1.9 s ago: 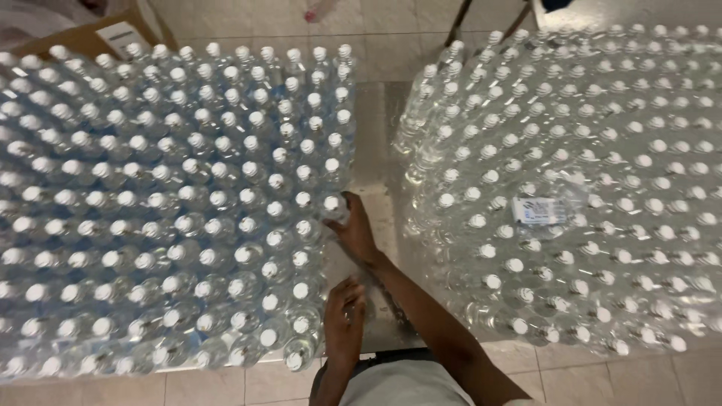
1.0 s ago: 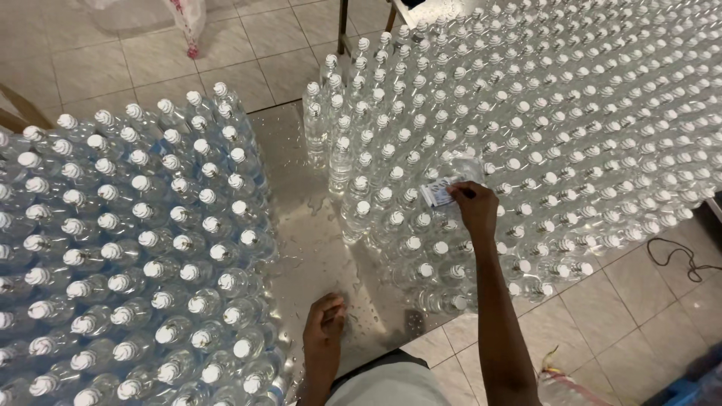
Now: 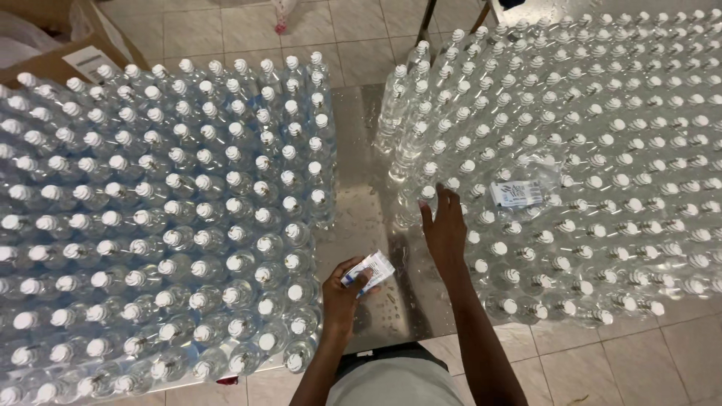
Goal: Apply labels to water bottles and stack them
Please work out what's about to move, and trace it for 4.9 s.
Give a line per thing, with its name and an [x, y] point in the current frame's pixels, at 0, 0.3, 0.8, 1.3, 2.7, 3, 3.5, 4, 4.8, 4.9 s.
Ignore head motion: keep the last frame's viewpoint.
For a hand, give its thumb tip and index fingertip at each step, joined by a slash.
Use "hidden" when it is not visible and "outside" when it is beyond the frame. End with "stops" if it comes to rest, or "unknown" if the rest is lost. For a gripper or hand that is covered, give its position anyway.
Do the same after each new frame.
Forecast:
clear water bottle with white cap: [417, 204] [414, 215] [403, 256] [384, 275] [386, 270] [386, 270] [374, 270] [368, 268] stops
blue and white label sleeve: [370, 272] [366, 273] [365, 273] [351, 255] [379, 260] [378, 261] [381, 286] [377, 298] [377, 305] [377, 304]
blue and white label sleeve: hidden hidden hidden hidden [364, 300] [360, 299] [353, 297] [346, 295] stops
left hand: [369, 270]/[363, 257] [367, 267]/[364, 259] [359, 253]/[359, 264] [346, 237]/[348, 245] [350, 267]/[356, 236] [392, 272]/[379, 249] [379, 257]/[338, 230] [361, 255]/[342, 227] [369, 246]/[329, 217] [370, 248]/[333, 216]
right hand: [422, 205]/[436, 187] [418, 210]/[423, 198] [394, 277]/[409, 238] [387, 295]/[396, 258] [385, 302]/[393, 264] [383, 303]/[410, 248] [380, 315]/[400, 246] [387, 296]/[357, 278] [382, 317]/[363, 275] [380, 319]/[367, 270]

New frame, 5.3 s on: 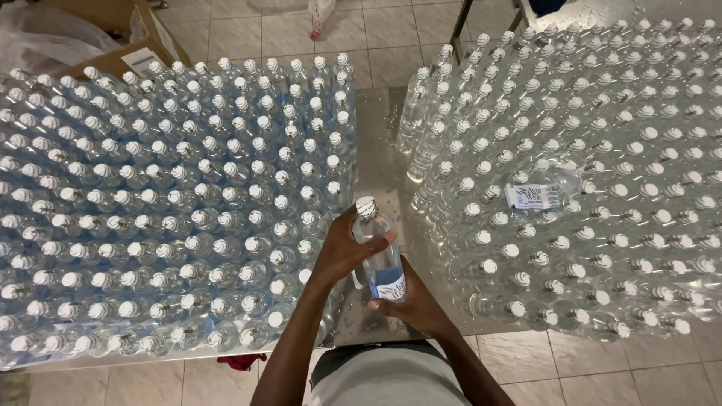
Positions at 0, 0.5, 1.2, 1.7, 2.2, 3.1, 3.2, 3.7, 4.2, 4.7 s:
clear water bottle with white cap: [379, 253] [378, 253] [341, 229] [336, 220] stops
clear water bottle with white cap: hidden hidden hidden hidden hidden [391, 186] [392, 223] [400, 277] [383, 283] [373, 278]
blue and white label sleeve: [359, 277] [357, 280] [332, 315] [354, 298] [385, 260] [355, 279] [356, 274] [365, 262] [353, 258] [352, 255]
left hand: [389, 239]/[354, 205] [401, 246]/[370, 213] [315, 264]/[315, 269] [317, 252]/[317, 245] [381, 263]/[379, 249] [353, 269]/[354, 263] [354, 267]/[357, 261] [353, 259]/[355, 256] [347, 260]/[344, 256] [361, 281]/[336, 243]
right hand: [369, 302]/[380, 253] [387, 282]/[395, 237] [333, 241]/[347, 214] [363, 315]/[359, 273] [397, 256]/[394, 255] [393, 168]/[398, 163] [394, 208]/[397, 199] [383, 282]/[399, 255] [387, 306]/[403, 275] [366, 312]/[394, 265]

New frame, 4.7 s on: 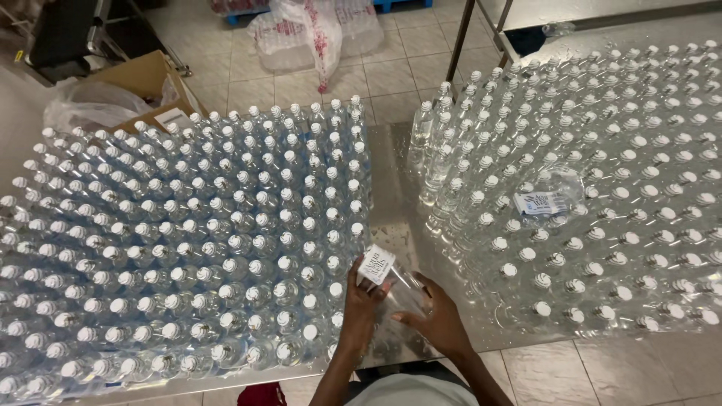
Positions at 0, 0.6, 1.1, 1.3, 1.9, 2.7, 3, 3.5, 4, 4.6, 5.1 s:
clear water bottle with white cap: [397, 285] [390, 280] [387, 309] [388, 302] [389, 292] [405, 296] [403, 281] [356, 269] [361, 264] stops
blue and white label sleeve: [376, 265] [392, 285] [386, 310] [388, 306] [398, 318] [405, 319] hidden hidden hidden hidden hidden
blue and white label sleeve: hidden hidden hidden hidden hidden hidden hidden hidden hidden [441, 262] [416, 302]
blue and white label sleeve: hidden hidden hidden hidden hidden hidden hidden hidden hidden [498, 234] [450, 274]
left hand: [386, 287]/[359, 256] [401, 301]/[395, 287] [388, 258]/[393, 246] [386, 246]/[395, 250] [379, 235]/[387, 238] [422, 268]/[419, 264] [411, 270]/[397, 250] [389, 281]/[376, 262] [432, 277]/[429, 262] [436, 269]/[430, 249] [415, 307]/[415, 286]
right hand: [394, 315]/[416, 273] [392, 318]/[409, 270] [396, 309]/[392, 264] [385, 314]/[376, 290] [410, 329]/[385, 309] [409, 326]/[421, 274] [400, 287]/[403, 263] [362, 278]/[365, 250] [536, 204]/[546, 203] [462, 267]/[454, 264] [510, 321]/[553, 324]

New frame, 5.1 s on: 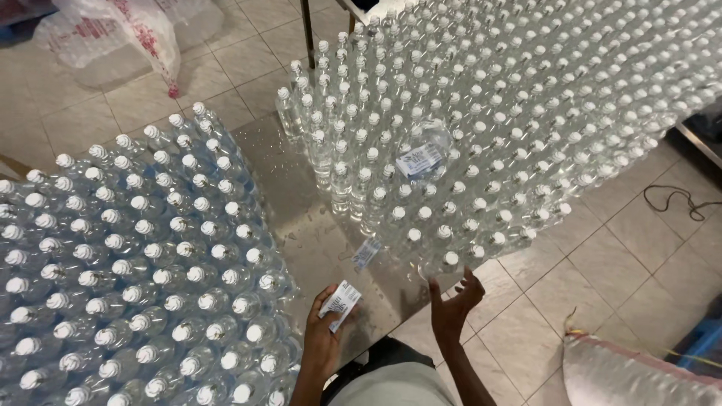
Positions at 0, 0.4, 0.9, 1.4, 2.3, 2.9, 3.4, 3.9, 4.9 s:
clear water bottle with white cap: [439, 265] [428, 279] [371, 319] [391, 304] [407, 304] [400, 305] [397, 319] [373, 317] [318, 316]
blue and white label sleeve: [340, 304] [335, 321] [330, 303] [353, 290] [374, 295] [390, 299] [409, 324] [399, 334] [334, 341]
left hand: [339, 311]/[333, 289] [333, 313]/[332, 310] [328, 300]/[326, 300] [345, 292]/[346, 291] [365, 288]/[368, 274] [390, 308]/[385, 287] [378, 283]/[367, 267] [347, 278]/[353, 274] [285, 295]/[288, 287]
right hand: [427, 281]/[461, 268] [412, 277]/[447, 271] [375, 334]/[382, 302] [401, 321]/[398, 281] [430, 325]/[406, 289] [417, 327]/[399, 267] [424, 316]/[380, 282] [406, 332]/[375, 318] [326, 358]/[313, 306]

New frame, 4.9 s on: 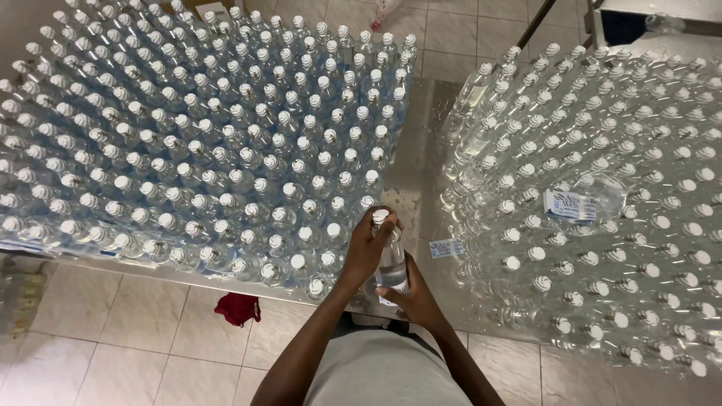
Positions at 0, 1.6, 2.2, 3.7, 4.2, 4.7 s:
clear water bottle with white cap: [389, 259] [367, 230] stops
blue and white label sleeve: [448, 248] [432, 251] [453, 274] [431, 244] [438, 248] [463, 284]
left hand: [394, 217]/[398, 214] [581, 393]/[595, 380] [455, 276]/[447, 264] [426, 238]/[429, 240] [444, 250]/[437, 238] [474, 296]/[460, 274]
right hand: [378, 291]/[394, 247] [437, 252]/[437, 251] [460, 280]/[456, 271] [445, 291]/[471, 268] [460, 303]/[476, 267] [455, 309]/[484, 260]

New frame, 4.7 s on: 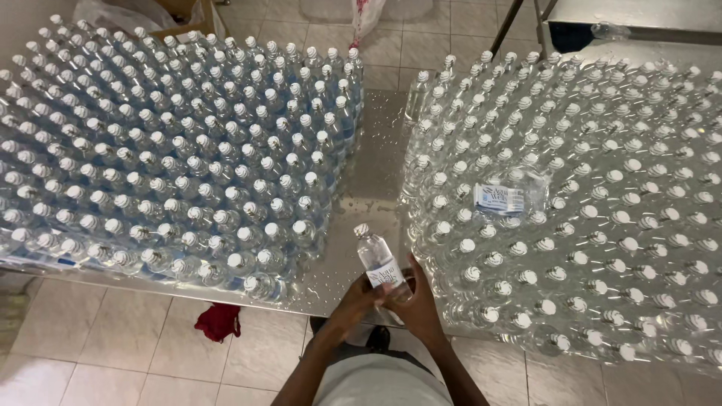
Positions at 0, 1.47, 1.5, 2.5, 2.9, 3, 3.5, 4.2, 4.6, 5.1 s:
clear water bottle with white cap: [384, 266] [337, 273] [334, 276] [305, 239] stops
stack of labels in clear wrapper: [500, 200] [500, 200] [500, 200] [499, 195] [497, 199] [496, 200] [482, 203] [497, 194] stops
left hand: [390, 285]/[388, 268] [337, 279]/[334, 248] [334, 280]/[330, 247] [372, 267]/[381, 256] [408, 251]/[414, 242] [422, 235]/[429, 230] [469, 207]/[464, 188] [494, 188]/[486, 181] [487, 185]/[489, 176] [487, 184]/[484, 173]
right hand: [378, 300]/[410, 252] [329, 287]/[343, 253] [326, 287]/[340, 253] [494, 194]/[504, 194] [516, 197]/[513, 194] [512, 203]/[506, 205] [488, 203]/[496, 197] [495, 206]/[493, 197] [512, 203]/[516, 200] [505, 206]/[504, 207]

